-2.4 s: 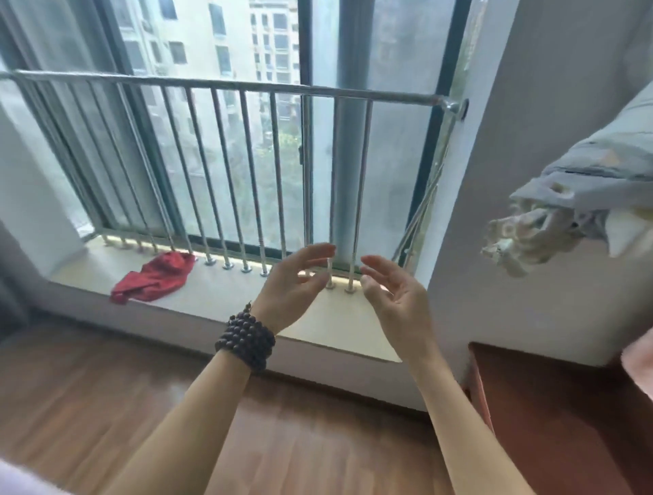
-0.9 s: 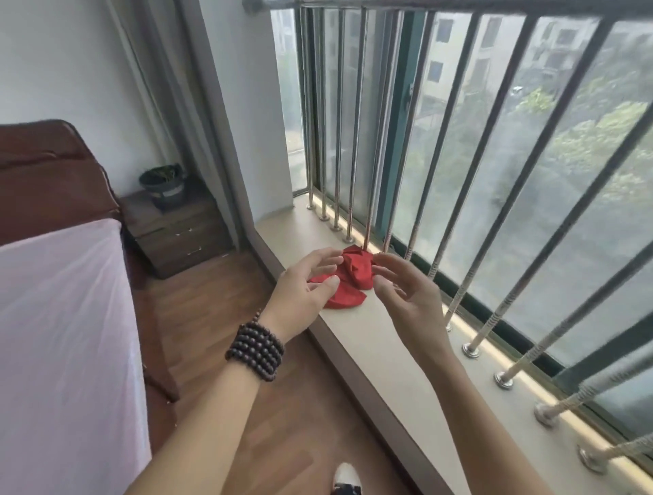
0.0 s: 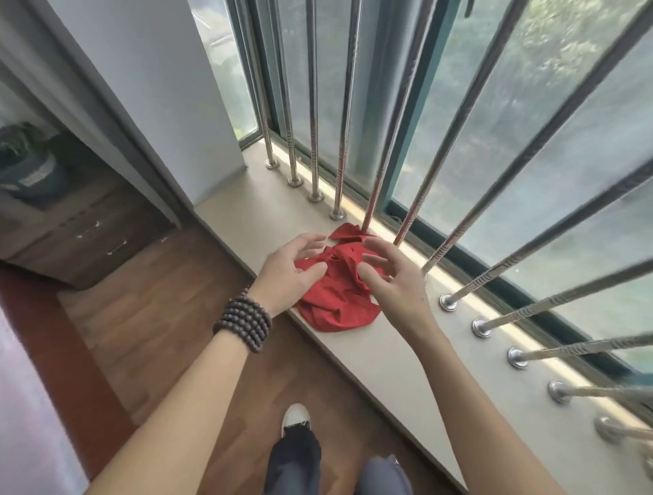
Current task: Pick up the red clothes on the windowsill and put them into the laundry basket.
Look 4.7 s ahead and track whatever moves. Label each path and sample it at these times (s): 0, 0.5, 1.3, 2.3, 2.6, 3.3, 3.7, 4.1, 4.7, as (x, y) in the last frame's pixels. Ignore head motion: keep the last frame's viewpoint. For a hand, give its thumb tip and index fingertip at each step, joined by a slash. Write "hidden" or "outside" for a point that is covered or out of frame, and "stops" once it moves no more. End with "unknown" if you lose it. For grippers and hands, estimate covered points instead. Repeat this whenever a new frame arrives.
red garment: (340, 284) (340, 284) (345, 272) outside hidden hidden hidden hidden hidden
left hand: (326, 266)/(332, 238) (329, 293)/(328, 248) (327, 274)/(337, 266) outside unknown
right hand: (360, 264)/(361, 237) (335, 282)/(345, 245) (363, 282)/(354, 267) outside unknown

